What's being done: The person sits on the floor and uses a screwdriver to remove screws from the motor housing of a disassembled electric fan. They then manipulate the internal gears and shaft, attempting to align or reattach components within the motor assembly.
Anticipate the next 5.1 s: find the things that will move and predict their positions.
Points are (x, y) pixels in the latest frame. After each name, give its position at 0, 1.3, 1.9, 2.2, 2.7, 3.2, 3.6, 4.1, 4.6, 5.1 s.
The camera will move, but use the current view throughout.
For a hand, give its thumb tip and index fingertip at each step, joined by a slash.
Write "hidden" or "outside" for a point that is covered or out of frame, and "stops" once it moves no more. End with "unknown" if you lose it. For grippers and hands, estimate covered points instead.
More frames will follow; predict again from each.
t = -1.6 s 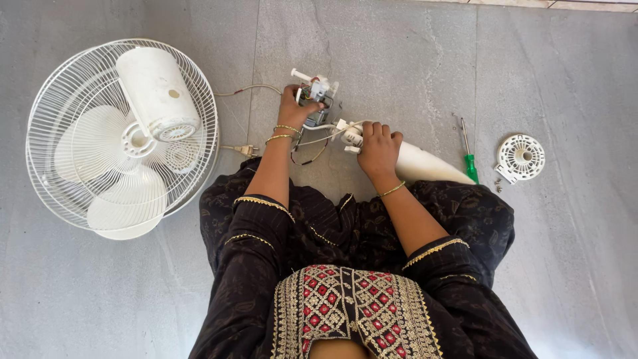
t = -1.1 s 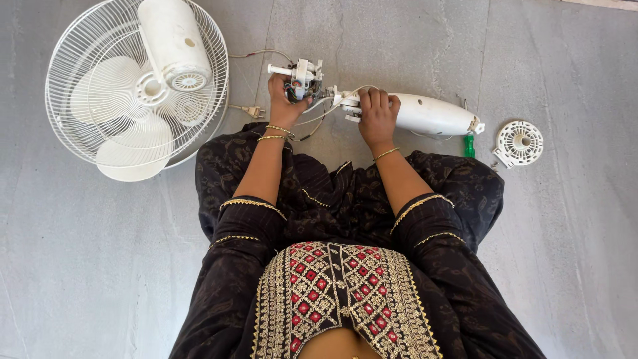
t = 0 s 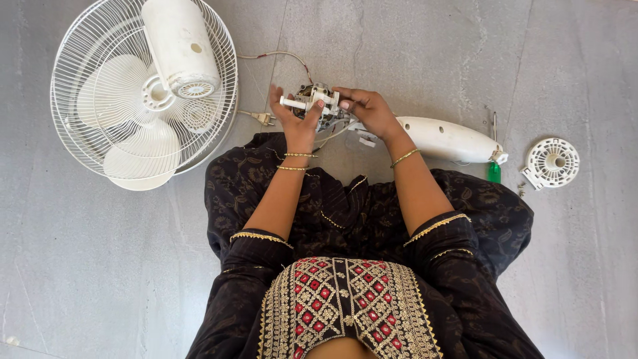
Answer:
left hand: (319, 104)/(276, 89) (341, 105)/(318, 88) (344, 100)/(318, 85) (344, 100)/(319, 85) (337, 97)/(316, 85) (335, 95)/(316, 75) (317, 109)/(315, 73) stops
right hand: (340, 106)/(334, 91) (343, 101)/(345, 120) (350, 109)/(342, 103) (346, 114)/(341, 108) (341, 112)/(339, 103) (338, 107)/(336, 100) (337, 102)/(338, 74) (338, 95)/(332, 78) (332, 84)/(334, 85) (331, 90)/(333, 89)

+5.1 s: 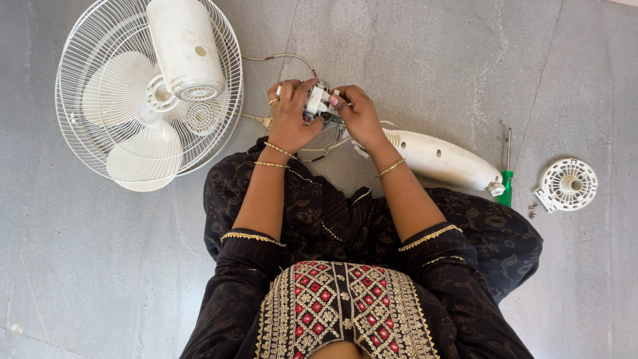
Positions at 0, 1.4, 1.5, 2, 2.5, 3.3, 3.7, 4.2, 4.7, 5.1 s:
left hand: (318, 119)/(315, 81) (323, 108)/(317, 86) (323, 108)/(317, 86) (322, 108)/(316, 86) (328, 112)/(316, 85) (327, 115)/(319, 84) (323, 116)/(319, 85) (332, 103)/(318, 87) (341, 107)/(314, 91) (341, 107)/(317, 90)
right hand: (331, 98)/(333, 96) (342, 118)/(336, 94) (342, 119)/(336, 97) (345, 120)/(342, 100) (343, 118)/(335, 81) (340, 109)/(340, 80) (342, 101)/(340, 77) (344, 101)/(338, 92) (350, 132)/(351, 128) (328, 155)/(330, 152)

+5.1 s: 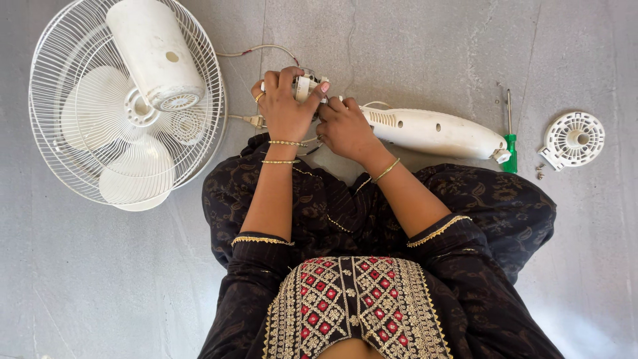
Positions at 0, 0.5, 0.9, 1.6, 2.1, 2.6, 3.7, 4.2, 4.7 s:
left hand: (328, 88)/(301, 75) (326, 87)/(302, 75) (326, 88)/(302, 76) (326, 103)/(321, 76) (315, 108)/(313, 60) (319, 113)/(318, 68) (314, 114)/(317, 65) (331, 97)/(323, 69) (330, 103)/(326, 77)
right hand: (323, 140)/(324, 137) (338, 78)/(333, 86) (334, 85)/(331, 90) (329, 90)/(326, 91) (320, 96)/(327, 82) (327, 104)/(328, 77) (332, 103)/(326, 76) (333, 102)/(326, 77) (334, 103)/(330, 70)

